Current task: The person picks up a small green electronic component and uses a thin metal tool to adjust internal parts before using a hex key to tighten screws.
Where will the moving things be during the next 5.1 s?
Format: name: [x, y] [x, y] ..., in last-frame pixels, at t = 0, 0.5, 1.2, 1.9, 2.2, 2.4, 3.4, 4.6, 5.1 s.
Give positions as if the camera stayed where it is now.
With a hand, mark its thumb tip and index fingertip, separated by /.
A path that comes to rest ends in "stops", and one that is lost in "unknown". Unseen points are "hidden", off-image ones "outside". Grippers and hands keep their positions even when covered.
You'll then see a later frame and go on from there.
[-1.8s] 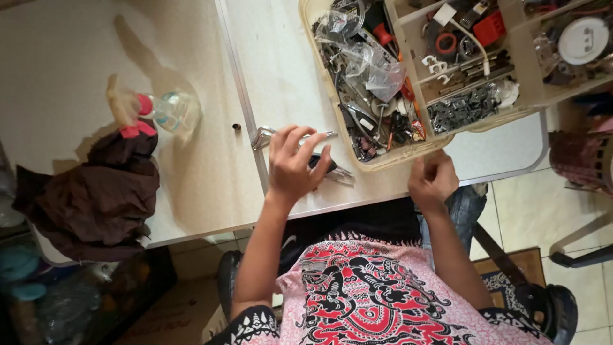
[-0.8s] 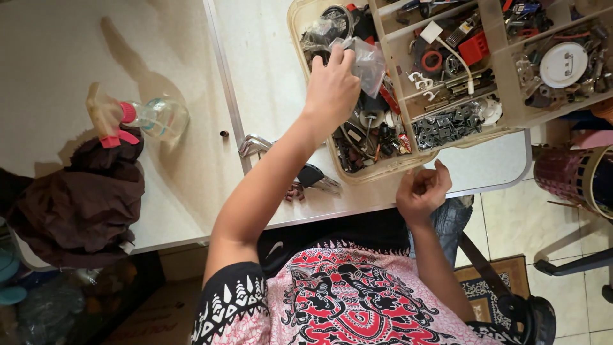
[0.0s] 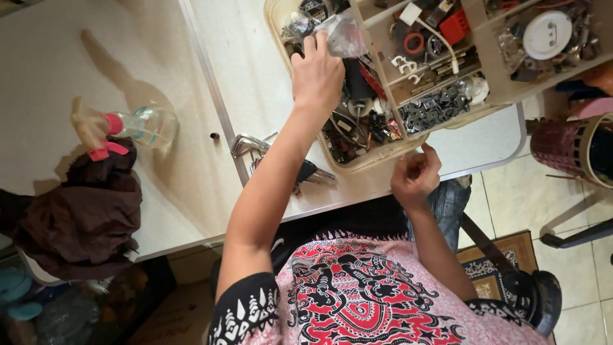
small clear plastic bag: [344, 34] [345, 34] [356, 45] [347, 53] stops
left hand: [325, 82]/[324, 76] [330, 81]/[328, 76] [351, 106]/[351, 96] [438, 112]/[441, 104] [429, 104]/[434, 102] [394, 91]/[392, 81] [329, 88]/[332, 91] [358, 103]/[351, 100] [418, 115]/[413, 108]
right hand: [402, 154]/[426, 144] [403, 152]/[425, 142] [403, 154]/[426, 144] [398, 157]/[418, 147] [399, 156]/[418, 147] [399, 156]/[411, 159] [399, 158]/[415, 149] [402, 161]/[415, 153] [397, 160]/[423, 150]

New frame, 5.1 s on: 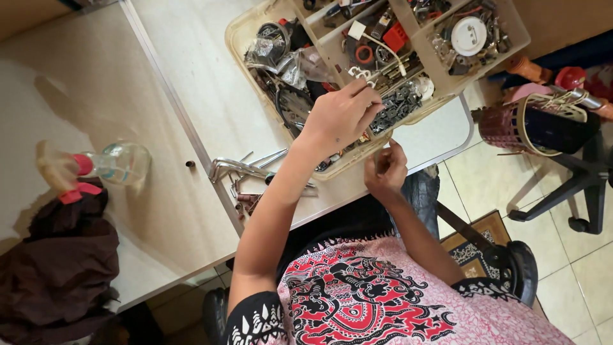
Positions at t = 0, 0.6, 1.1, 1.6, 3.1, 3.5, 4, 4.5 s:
left hand: [380, 108]/[375, 102] [370, 105]/[373, 96] [318, 102]/[304, 117] [307, 114]/[304, 116] [302, 106]/[303, 107] [309, 106]/[305, 107] [310, 105]/[312, 107] [308, 103]/[310, 108]

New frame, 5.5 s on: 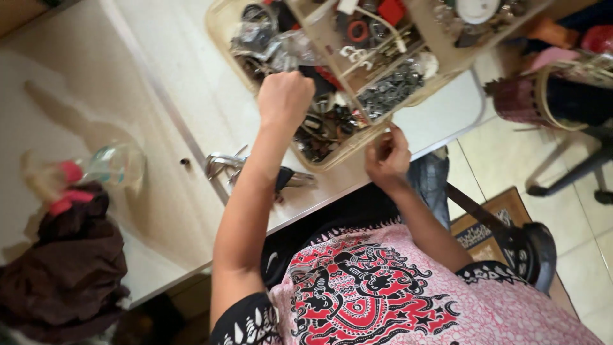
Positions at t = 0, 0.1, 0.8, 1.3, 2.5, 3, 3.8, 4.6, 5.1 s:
left hand: [297, 92]/[300, 99] [296, 92]/[299, 98] [289, 91]/[291, 99] [294, 91]/[297, 99] [295, 94]/[298, 98] [292, 94]/[296, 99] [299, 95]/[296, 104] [335, 117]/[324, 105] [351, 124]/[345, 113]

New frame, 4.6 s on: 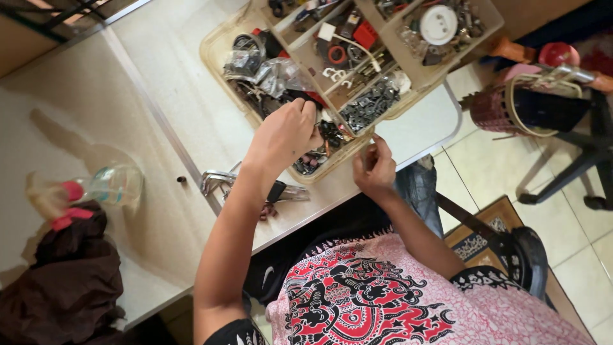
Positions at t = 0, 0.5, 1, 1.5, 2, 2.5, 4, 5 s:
small metal bit: hidden hidden [328, 118] [328, 123] [334, 129] [333, 130] [393, 100] hidden
left hand: [316, 131]/[305, 121] [330, 137]/[323, 127] [328, 127]/[329, 108] [326, 130]/[325, 117] [328, 132]/[326, 124] [330, 130]/[329, 122] [334, 130]/[326, 131] [264, 107]/[305, 122]
right hand: [358, 154]/[377, 135] [353, 154]/[373, 135] [356, 154]/[375, 137] [367, 151]/[389, 132] [350, 140]/[352, 132] [334, 139]/[337, 127] [392, 107]/[395, 101] [390, 130]/[430, 120]

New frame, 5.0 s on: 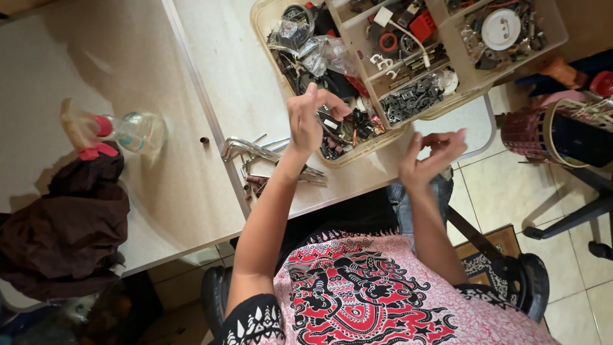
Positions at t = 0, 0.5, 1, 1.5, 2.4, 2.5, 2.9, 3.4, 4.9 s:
left hand: [307, 87]/[342, 110] [311, 63]/[310, 68] [323, 83]/[322, 89] [324, 91]/[327, 97] [317, 96]/[322, 99] [315, 97]/[320, 101] [338, 94]/[332, 91] [341, 78]/[345, 61] [348, 85]/[341, 85]
right hand: [421, 134]/[467, 130] [415, 146]/[430, 138] [414, 144]/[425, 137] [411, 145]/[427, 134] [408, 145]/[427, 137] [407, 145]/[426, 136] [408, 144]/[426, 135] [404, 144]/[437, 144] [353, 97]/[355, 89]

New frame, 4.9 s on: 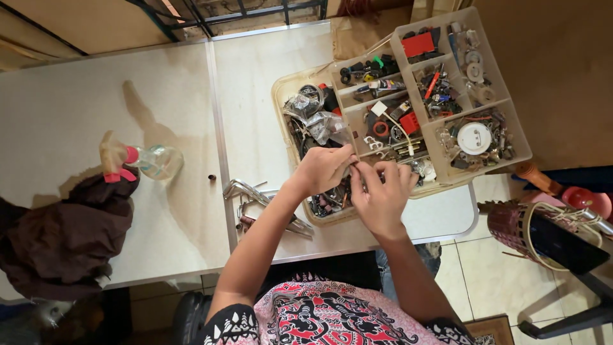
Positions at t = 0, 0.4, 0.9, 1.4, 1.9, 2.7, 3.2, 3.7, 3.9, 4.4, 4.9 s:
thin metal drill bit: [354, 161] [368, 177] [408, 200] [413, 196] [424, 182] hidden hidden hidden hidden hidden hidden
left hand: [353, 159]/[347, 158] [354, 148]/[349, 144] [349, 150]/[342, 145] [349, 150]/[332, 158] [346, 148]/[329, 158] [344, 146]/[328, 157] [343, 147]/[327, 157] [344, 151]/[328, 160] [344, 153]/[330, 161] stops
right hand: [355, 170]/[358, 165] [372, 183]/[375, 179] [409, 204]/[413, 204] [414, 200]/[417, 199] [427, 186]/[429, 184] [402, 199]/[405, 186] [379, 195]/[384, 172] [376, 193]/[384, 172] [374, 192]/[380, 170] [375, 189]/[379, 168] [376, 189]/[385, 167]

